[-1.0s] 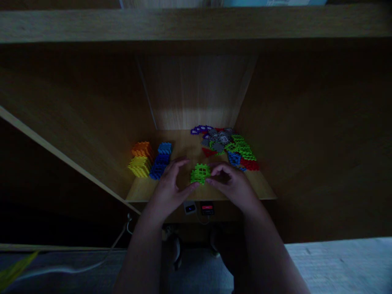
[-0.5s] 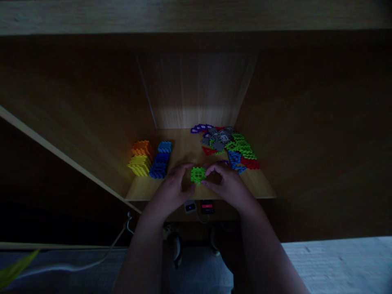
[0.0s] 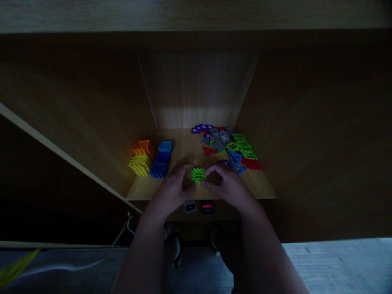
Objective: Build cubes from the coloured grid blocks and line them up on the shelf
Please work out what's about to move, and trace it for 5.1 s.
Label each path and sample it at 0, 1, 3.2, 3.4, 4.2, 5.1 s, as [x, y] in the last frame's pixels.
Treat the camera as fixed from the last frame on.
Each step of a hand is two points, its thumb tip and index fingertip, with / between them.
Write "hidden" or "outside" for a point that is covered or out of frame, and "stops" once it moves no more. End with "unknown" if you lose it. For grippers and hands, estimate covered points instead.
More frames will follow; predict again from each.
green square grid tile: hidden hidden [249, 153] [248, 154] [203, 169] [199, 174]
right hand: [204, 182]/[206, 176] [204, 183]/[205, 176] [245, 161]/[241, 157] [251, 159]/[246, 154] [211, 178]/[205, 172] [206, 186]/[208, 181]

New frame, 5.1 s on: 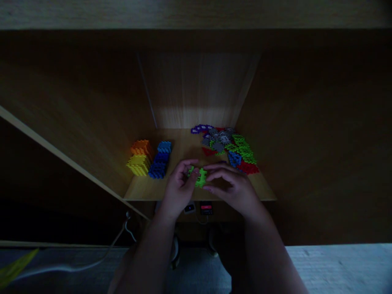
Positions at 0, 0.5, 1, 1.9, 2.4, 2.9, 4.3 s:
left hand: [199, 169]/[198, 163] [196, 165]/[191, 160] [198, 186]/[194, 163] [194, 184]/[195, 165] [194, 184]/[195, 166] [194, 183]/[195, 166] [195, 178]/[194, 164]
right hand: [204, 187]/[206, 182] [205, 181]/[208, 175] [205, 180]/[207, 171] [204, 182]/[205, 173] [204, 182]/[204, 172] [206, 177]/[207, 170] [243, 165]/[242, 167]

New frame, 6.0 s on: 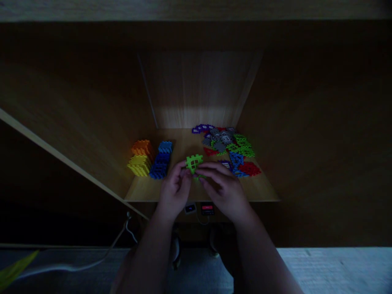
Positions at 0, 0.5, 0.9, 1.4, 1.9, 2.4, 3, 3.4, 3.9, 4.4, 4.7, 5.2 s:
green square grid tile: [195, 163] [198, 167] [204, 166] [200, 168] stops
left hand: [191, 172]/[193, 163] [193, 173]/[193, 159] [198, 176]/[193, 161] [196, 179]/[192, 162] [194, 178]/[192, 162] [195, 178]/[193, 164] [194, 177]/[193, 164] [194, 177]/[193, 165] [193, 173]/[190, 164] stops
right hand: [203, 179]/[195, 172] [206, 178]/[205, 174] [210, 172]/[214, 164] [207, 173]/[208, 164] [206, 173]/[207, 164] [204, 174]/[206, 163] [205, 174]/[205, 164] [204, 174]/[205, 164] [245, 159]/[242, 161] [243, 162]/[239, 165] [241, 162]/[239, 162] [245, 156]/[244, 152]

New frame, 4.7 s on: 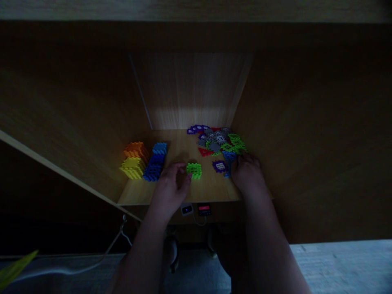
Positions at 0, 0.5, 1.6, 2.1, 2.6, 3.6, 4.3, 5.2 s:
green square grid tile: [241, 150] [241, 145] [186, 171] [188, 171] [194, 168] stops
right hand: [236, 162]/[234, 162] [239, 156]/[239, 152] [190, 184]/[180, 176] [194, 182]/[196, 177] [200, 173]/[202, 165] [200, 175]/[200, 166] [211, 164]/[211, 159] [235, 159]/[235, 162]

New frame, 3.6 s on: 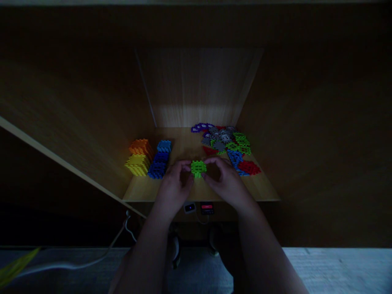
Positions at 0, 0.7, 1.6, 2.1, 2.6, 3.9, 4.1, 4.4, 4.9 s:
green square grid tile: [244, 149] [244, 149] [244, 149] [244, 150] [244, 151] [198, 166] [196, 164] [193, 167] [193, 167]
left hand: [190, 175]/[191, 164] [187, 176]/[189, 164] [187, 175]/[189, 165] [187, 175]/[189, 165] [186, 175]/[189, 165] [189, 173]/[190, 165] [187, 170]/[188, 162] stops
right hand: [204, 173]/[204, 164] [216, 163]/[216, 157] [240, 158]/[239, 162] [240, 157]/[240, 161] [237, 159]/[237, 160] [202, 177]/[193, 173] [194, 182]/[183, 175] [192, 182]/[184, 177] [198, 178]/[198, 172]

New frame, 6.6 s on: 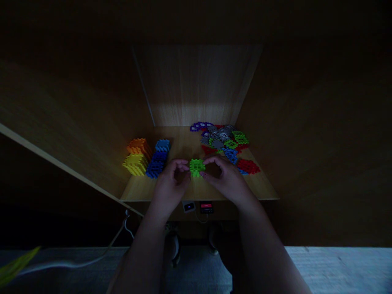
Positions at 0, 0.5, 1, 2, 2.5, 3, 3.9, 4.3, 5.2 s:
green square grid tile: [230, 143] [230, 143] [230, 143] [230, 146] [196, 168] [194, 168] [197, 164] stops
left hand: [189, 173]/[188, 164] [185, 173]/[186, 163] [185, 173]/[186, 164] [185, 171]/[186, 164] [198, 181]/[190, 158] [197, 180]/[189, 160] [190, 173]/[186, 161] stops
right hand: [201, 172]/[203, 166] [223, 152]/[226, 146] [224, 154]/[228, 148] [236, 148]/[237, 145] [201, 168]/[204, 162] [199, 177]/[200, 163] [203, 170]/[207, 161] stops

